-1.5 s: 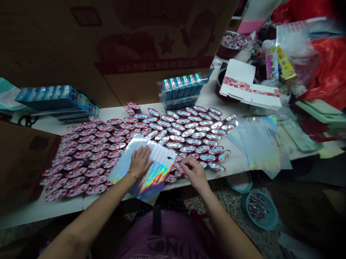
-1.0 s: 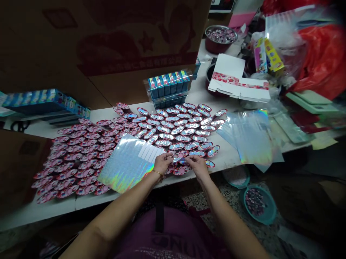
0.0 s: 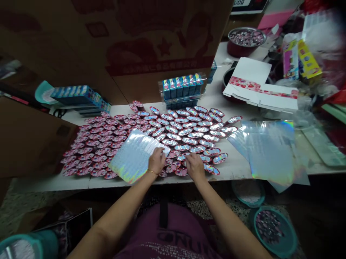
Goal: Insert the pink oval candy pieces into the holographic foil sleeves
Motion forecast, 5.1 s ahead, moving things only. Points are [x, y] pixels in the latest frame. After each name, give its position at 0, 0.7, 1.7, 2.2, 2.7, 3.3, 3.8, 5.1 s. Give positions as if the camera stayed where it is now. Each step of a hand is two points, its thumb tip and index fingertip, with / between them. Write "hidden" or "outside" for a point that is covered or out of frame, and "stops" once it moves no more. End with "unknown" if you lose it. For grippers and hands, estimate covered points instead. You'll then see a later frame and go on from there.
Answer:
holographic sticker sheet: [137, 156] [135, 163] [138, 162] [138, 161] [135, 159] [135, 159] [135, 159] [135, 162]
holographic sticker strip: [182, 157] [191, 164] stops
holographic sticker strip: hidden hidden [131, 144] [143, 152] [167, 171] [184, 171] [185, 171] [187, 172]
left hand: [163, 154]/[165, 149] [124, 145]/[123, 135] [120, 147]/[119, 140] [120, 145]/[125, 142] [159, 171]/[162, 164] [176, 169]/[178, 164] [178, 171]/[180, 165] [124, 150]/[122, 143]
right hand: [187, 160]/[183, 157] [158, 161]/[162, 161] [141, 141]/[139, 138] [142, 151]/[145, 153] [169, 174]/[172, 174] [191, 172]/[191, 173] [191, 170]/[195, 171] [130, 144]/[129, 144]

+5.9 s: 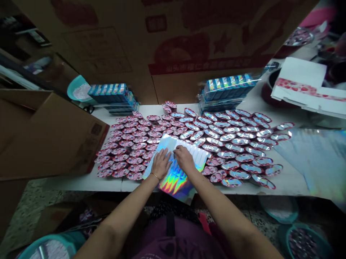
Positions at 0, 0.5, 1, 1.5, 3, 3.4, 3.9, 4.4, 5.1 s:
holographic sticker sheet: [176, 169] [175, 169] [172, 164] [172, 164] [172, 164] [180, 169] [173, 172] [165, 175] [164, 172]
holographic sticker strip: [173, 152] [184, 151] [199, 167] [214, 177] [217, 162] hidden hidden hidden hidden
left hand: [171, 162]/[171, 153] [172, 161]/[171, 152] [198, 167]/[195, 162] [211, 178]/[207, 170] [206, 161]/[205, 155] [164, 144]/[160, 137] [164, 144]/[164, 140] [158, 142]/[155, 143] [157, 144]/[153, 144]
right hand: [175, 154]/[172, 153] [190, 150]/[189, 149] [208, 170]/[204, 164] [220, 181]/[220, 181] [228, 162]/[223, 159] [205, 156]/[199, 150] [175, 146]/[173, 146] [169, 152]/[166, 146] [166, 155]/[164, 150]

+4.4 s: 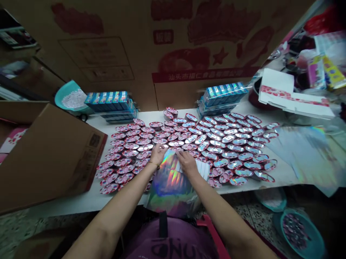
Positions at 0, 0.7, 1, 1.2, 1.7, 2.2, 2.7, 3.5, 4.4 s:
holographic sticker sheet: [176, 181] [174, 179] [167, 174] [166, 177] [162, 174] [162, 174] [162, 174] [162, 174] [164, 176]
holographic sticker strip: hidden [171, 153] [176, 166] [190, 168] [221, 179] [225, 175] [223, 173] [224, 175] [226, 176]
left hand: [167, 148]/[164, 149] [168, 150]/[163, 150] [157, 145]/[156, 144] [165, 145]/[165, 144] [219, 178]/[215, 173] [224, 179]/[219, 173] [223, 179]/[219, 173] [222, 180]/[219, 175] [154, 153]/[153, 144]
right hand: [178, 157]/[174, 152] [177, 161]/[175, 156] [183, 167]/[179, 166] [202, 170]/[200, 168] [232, 180]/[229, 179] [235, 172]/[232, 172] [233, 170]/[233, 168] [233, 169]/[233, 167] [166, 153]/[165, 147]

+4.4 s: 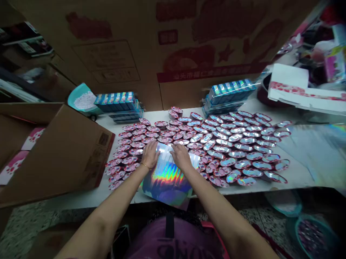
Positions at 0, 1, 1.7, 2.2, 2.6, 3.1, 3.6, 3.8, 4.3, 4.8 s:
holographic sticker strip: hidden hidden [157, 147] [156, 145] [148, 145] [181, 157] [221, 171] [229, 176] [240, 185] [228, 187]
left hand: [159, 152]/[158, 143] [157, 155]/[155, 146] [157, 155]/[156, 146] [157, 154]/[156, 146] [156, 155]/[157, 147] [179, 158]/[178, 152] [202, 163]/[201, 161] [214, 172]/[206, 164] [219, 177]/[210, 167] [211, 183]/[205, 174]
right hand: [171, 151]/[170, 146] [164, 149]/[163, 149] [162, 147]/[163, 146] [164, 147]/[164, 147] [159, 148]/[161, 150] [189, 158]/[190, 161] [216, 167]/[215, 171] [223, 169]/[220, 173] [223, 177]/[220, 178] [216, 184]/[214, 184]

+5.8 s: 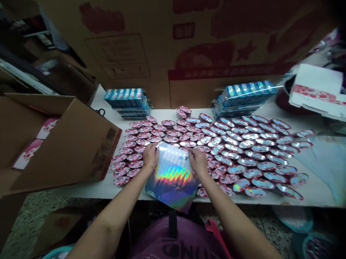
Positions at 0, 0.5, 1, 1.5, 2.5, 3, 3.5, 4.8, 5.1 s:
holographic sticker sheet: [173, 176] [171, 176] [173, 176] [170, 180] [166, 174] [166, 174] [166, 174] [165, 178] [167, 179]
holographic sticker strip: hidden hidden hidden [160, 148] [192, 167] [222, 181] [228, 178] stops
left hand: [158, 150]/[158, 145] [158, 153]/[157, 147] [157, 153]/[157, 146] [158, 148]/[159, 147] [181, 157]/[185, 158] [220, 180]/[216, 175] [227, 178]/[225, 183] [148, 156]/[146, 151] [145, 156]/[146, 151]
right hand: [189, 152]/[187, 150] [166, 149]/[165, 149] [165, 148]/[164, 145] [161, 150]/[159, 147] [204, 170]/[203, 171] [237, 186]/[236, 187] [242, 177]/[241, 180] [173, 156]/[170, 153] [152, 149]/[151, 147]

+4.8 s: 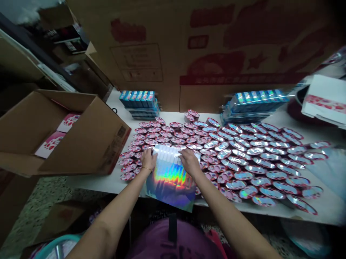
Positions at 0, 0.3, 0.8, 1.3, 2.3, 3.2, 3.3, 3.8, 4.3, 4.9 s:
holographic sticker sheet: [171, 178] [173, 179] [175, 179] [176, 180] [175, 177] [175, 177] [175, 177] [175, 178] [177, 175] [174, 173]
holographic sticker strip: hidden hidden hidden [156, 149] [202, 162] [212, 151] [213, 151] [211, 151] hidden hidden
left hand: [156, 154]/[154, 150] [153, 154]/[154, 149] [155, 151]/[156, 152] [156, 150]/[156, 151] [194, 159]/[194, 159] [204, 149]/[204, 142] [204, 149]/[204, 144] [157, 153]/[153, 147] [150, 161]/[146, 152] [135, 167]/[136, 157]
right hand: [180, 156]/[178, 153] [160, 148]/[159, 147] [159, 153]/[157, 150] [160, 151]/[157, 148] [210, 165]/[210, 166] [219, 153]/[217, 154] [219, 152]/[218, 153] [212, 158]/[211, 160] [204, 172]/[207, 163] [204, 170]/[205, 156]

